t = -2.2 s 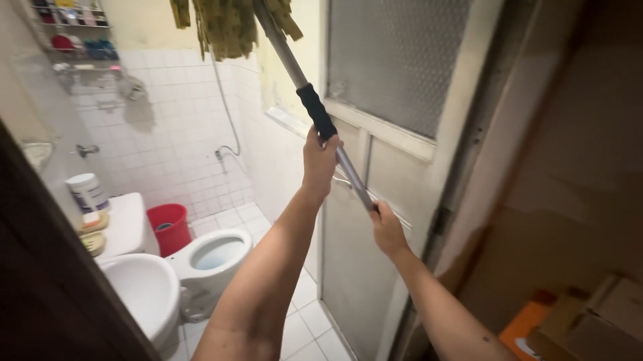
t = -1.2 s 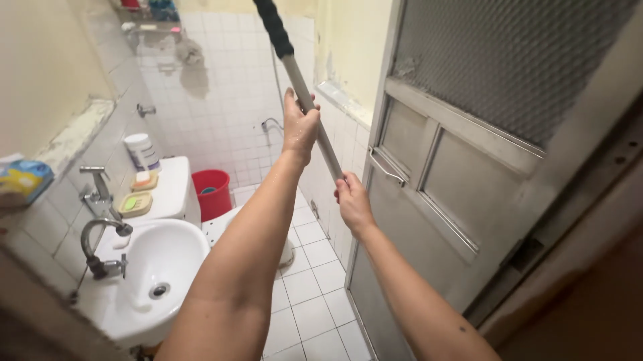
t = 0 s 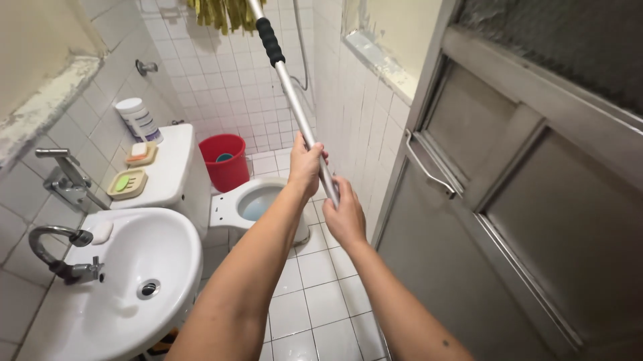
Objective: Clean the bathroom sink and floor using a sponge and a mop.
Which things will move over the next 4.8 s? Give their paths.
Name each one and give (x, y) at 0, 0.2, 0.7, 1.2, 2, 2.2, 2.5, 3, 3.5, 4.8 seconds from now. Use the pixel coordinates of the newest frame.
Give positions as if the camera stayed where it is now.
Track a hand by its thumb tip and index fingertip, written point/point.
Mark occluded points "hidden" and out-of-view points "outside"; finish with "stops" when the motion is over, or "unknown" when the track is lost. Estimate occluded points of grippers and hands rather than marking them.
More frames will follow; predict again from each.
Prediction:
yellow string mop with metal handle: (278, 64) (276, 76) (284, 101) (285, 124) (281, 134) (276, 132) (274, 125) (275, 130) (277, 131) (280, 122)
left hand: (320, 145)/(316, 135) (314, 143)/(308, 131) (324, 171)/(316, 158) (313, 176)/(313, 166) (306, 158)/(310, 161) (299, 152)/(302, 152) (293, 142)/(298, 147) (297, 143)/(301, 143) (301, 136)/(302, 126) (309, 124)/(307, 119)
right hand: (329, 203)/(334, 181) (326, 200)/(332, 199) (323, 187)/(326, 188) (314, 183)/(317, 181) (305, 157)/(309, 160) (300, 152)/(303, 156) (294, 146)/(298, 149) (297, 148)/(299, 147) (306, 131)/(307, 128) (307, 117)/(307, 119)

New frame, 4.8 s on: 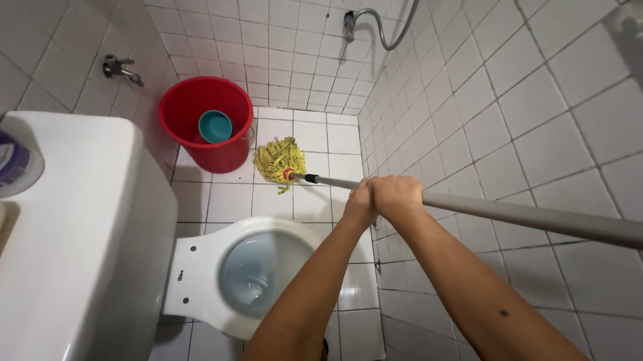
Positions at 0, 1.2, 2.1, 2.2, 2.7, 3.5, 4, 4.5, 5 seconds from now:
yellow string mop with metal handle: (320, 179) (298, 146) (296, 130) (297, 130) (276, 169) (290, 160) (292, 160) (286, 163) (315, 145)
left hand: (380, 196)/(379, 182) (350, 129)/(344, 129) (345, 123)/(338, 122) (349, 128)/(340, 125) (336, 149)/(328, 158) (335, 156)/(329, 155) (335, 157)/(328, 158) (329, 159)/(323, 160) (367, 141)/(358, 138)
right hand: (386, 198)/(384, 198) (353, 107)/(357, 108) (369, 70)/(371, 88) (367, 76)/(373, 97) (349, 98)/(363, 115) (421, 48)/(418, 75) (386, 45)/(395, 81) (385, 53)/(395, 81) (416, 55)/(419, 77)

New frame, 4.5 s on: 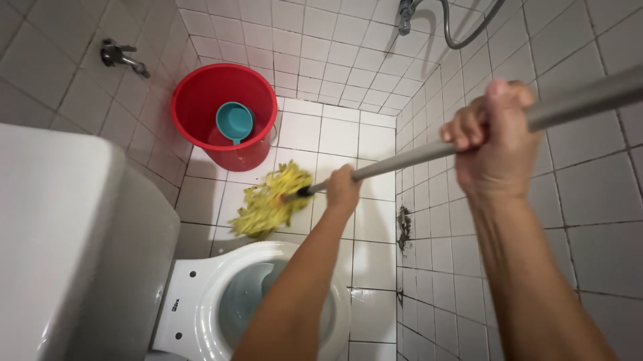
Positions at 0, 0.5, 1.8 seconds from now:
yellow string mop with metal handle: (314, 189) (352, 170) (346, 158)
left hand: (361, 177)/(353, 177) (412, 164)/(400, 158) (393, 146)/(384, 142)
right hand: (491, 83)/(494, 124) (529, 86)/(523, 116) outside

